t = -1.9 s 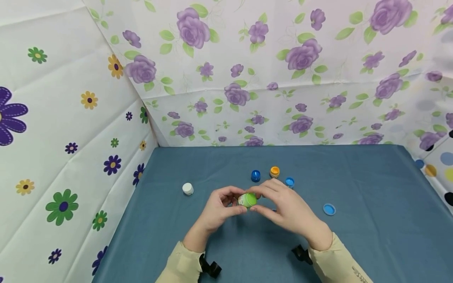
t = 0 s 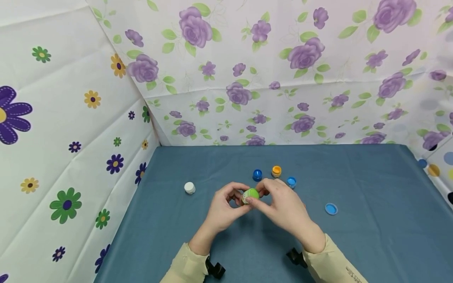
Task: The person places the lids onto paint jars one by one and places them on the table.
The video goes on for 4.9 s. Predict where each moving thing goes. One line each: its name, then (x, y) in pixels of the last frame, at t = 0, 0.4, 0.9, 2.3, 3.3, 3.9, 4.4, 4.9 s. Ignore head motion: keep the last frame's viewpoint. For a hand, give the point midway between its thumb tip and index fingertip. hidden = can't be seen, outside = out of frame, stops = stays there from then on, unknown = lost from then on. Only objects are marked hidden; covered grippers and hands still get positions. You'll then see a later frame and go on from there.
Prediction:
green paint jar with lid: (251, 196) (251, 196) (242, 192) (199, 185) stops
left hand: (248, 196) (249, 195) (243, 191) (203, 185) (202, 176) (249, 173) (254, 173) (254, 174)
right hand: (248, 196) (248, 195) (257, 189) (274, 193) (281, 197) (275, 210) (271, 211) (267, 210)

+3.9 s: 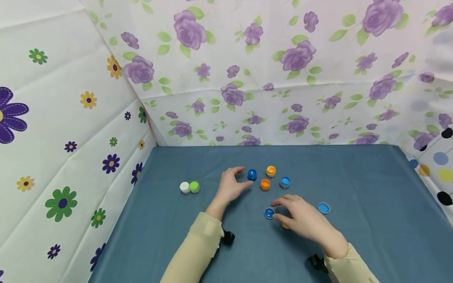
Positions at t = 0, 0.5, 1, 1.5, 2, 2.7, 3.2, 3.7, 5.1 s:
dark blue paint jar: (252, 175) (252, 175) (251, 175) (246, 182) (246, 193) (246, 193) (247, 194) (247, 196) (249, 200)
dark blue jar lid: (270, 213) (270, 213) (270, 213) (269, 213) (269, 213) (264, 200) (259, 188) (255, 193) (256, 200)
left hand: (244, 173) (249, 173) (249, 174) (247, 181) (244, 192) (245, 192) (246, 193) (247, 195) (250, 200)
right hand: (268, 209) (264, 210) (261, 209) (264, 210) (262, 213) (257, 195) (254, 185) (250, 190) (253, 203)

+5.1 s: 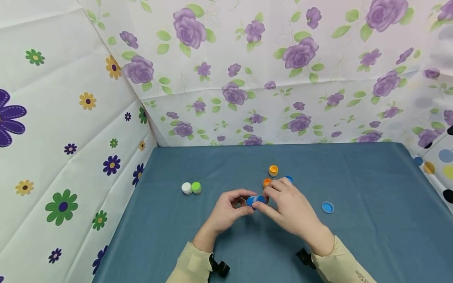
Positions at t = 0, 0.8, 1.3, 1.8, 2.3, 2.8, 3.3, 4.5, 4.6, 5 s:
dark blue paint jar: (252, 201) (250, 200) (251, 200) (253, 205) (250, 201) (250, 201) (251, 199) (211, 184) (209, 183) (205, 185)
dark blue jar lid: (260, 200) (257, 199) (258, 200) (260, 202) (256, 201) (256, 200) (256, 197) (217, 185) (214, 183) (205, 184)
left hand: (252, 200) (249, 197) (250, 201) (253, 205) (249, 199) (249, 202) (250, 199) (215, 183) (212, 183) (206, 183)
right hand: (256, 204) (255, 197) (253, 201) (258, 205) (251, 199) (252, 199) (251, 196) (270, 194) stops

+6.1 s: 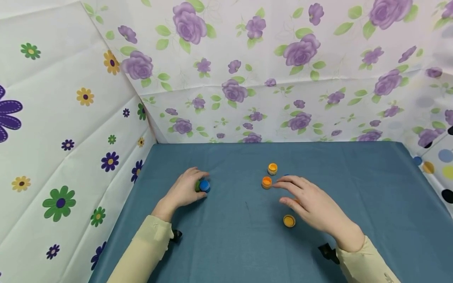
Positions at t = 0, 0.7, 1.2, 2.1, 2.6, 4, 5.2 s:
orange paint jar: (267, 182) (267, 182) (267, 182) (257, 182) (251, 191) (253, 191) (254, 192)
orange jar lid: (295, 204) (295, 204) (295, 204) (295, 204) (295, 204) (280, 190) (264, 191)
left hand: (207, 183) (252, 181) (263, 182) (254, 183) (250, 190) stops
right hand: (272, 193) (309, 195) (308, 197) (295, 200) (289, 201) (274, 188) (260, 189)

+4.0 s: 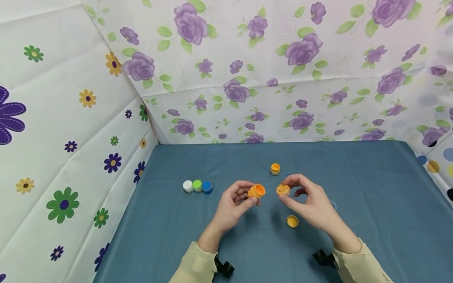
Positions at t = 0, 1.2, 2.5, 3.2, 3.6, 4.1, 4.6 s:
orange paint jar: (256, 192) (258, 193) (261, 200) (258, 196) stops
orange jar lid: (283, 190) (267, 191) (270, 198) (265, 195) stops
left hand: (252, 191) (256, 192) (260, 200) (256, 195) (257, 198) (258, 198) (255, 194)
right hand: (277, 188) (263, 189) (265, 202) (261, 195) (262, 199) (261, 198) (260, 196)

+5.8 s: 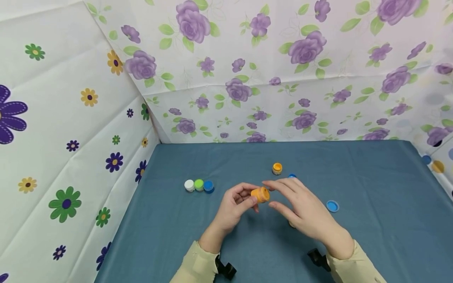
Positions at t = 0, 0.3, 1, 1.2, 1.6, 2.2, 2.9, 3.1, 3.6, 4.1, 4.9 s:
orange paint jar: (258, 195) (259, 197) (260, 199) (261, 199) (261, 200) (262, 199) (226, 184) (219, 181) (217, 186) (218, 189) hidden
orange jar lid: (264, 194) (265, 197) (267, 197) (268, 199) (268, 197) (266, 194) (227, 182) (219, 179) (217, 184) (218, 186) hidden
left hand: (255, 192) (256, 193) (259, 198) (259, 200) (259, 200) (261, 197) (228, 182) (221, 180) (218, 183) (218, 187) (240, 173)
right hand: (263, 192) (263, 196) (263, 197) (263, 197) (264, 196) (262, 195) (283, 192) (287, 193) (292, 194) (296, 191) (323, 187)

